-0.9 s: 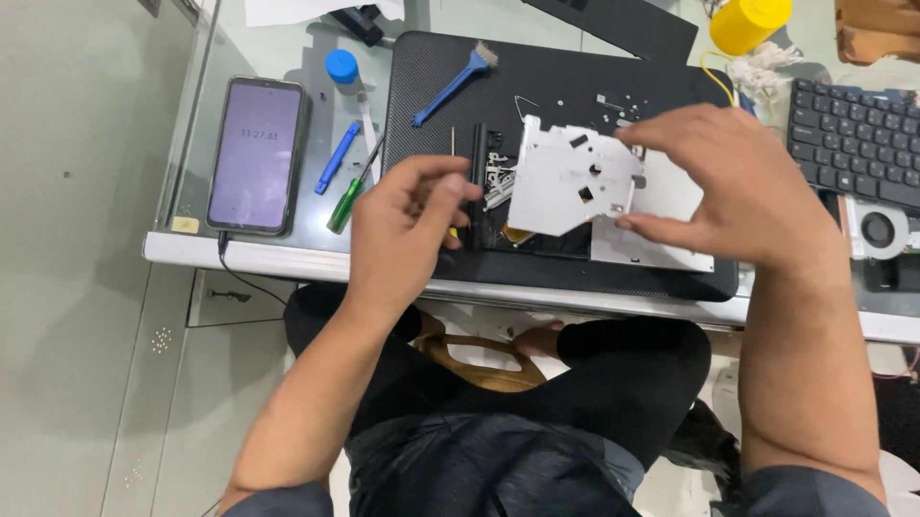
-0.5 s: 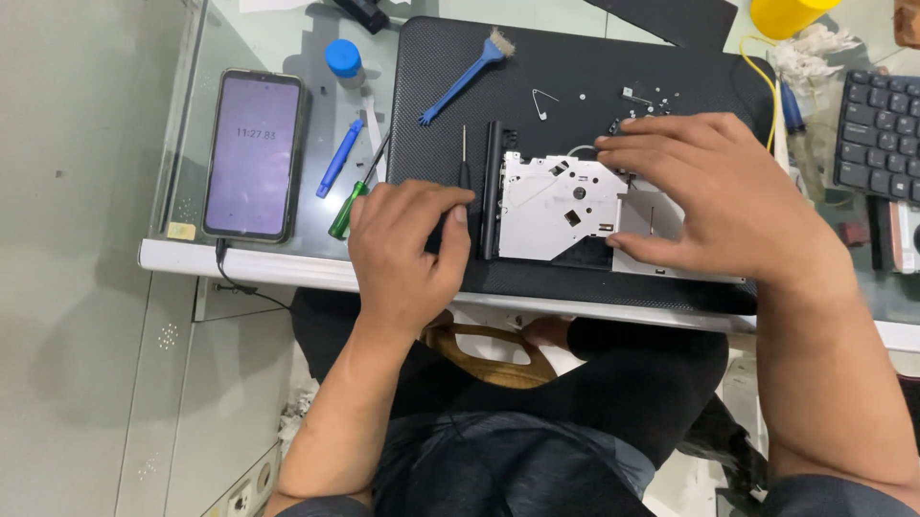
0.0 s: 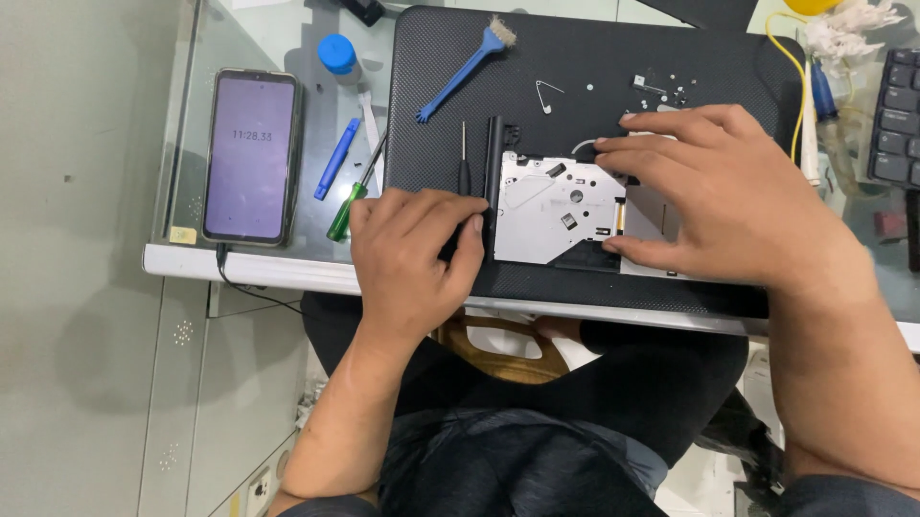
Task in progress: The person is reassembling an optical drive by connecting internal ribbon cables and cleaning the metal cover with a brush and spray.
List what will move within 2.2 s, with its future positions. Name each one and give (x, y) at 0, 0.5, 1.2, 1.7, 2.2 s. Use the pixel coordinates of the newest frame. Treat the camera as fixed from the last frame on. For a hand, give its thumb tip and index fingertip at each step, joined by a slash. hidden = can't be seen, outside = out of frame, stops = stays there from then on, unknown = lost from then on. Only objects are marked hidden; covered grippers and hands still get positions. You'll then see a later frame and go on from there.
left hand: (471, 214)/(484, 210) (496, 221)/(501, 212) (488, 220)/(503, 207) (491, 221)/(508, 205) (484, 221)/(504, 205)

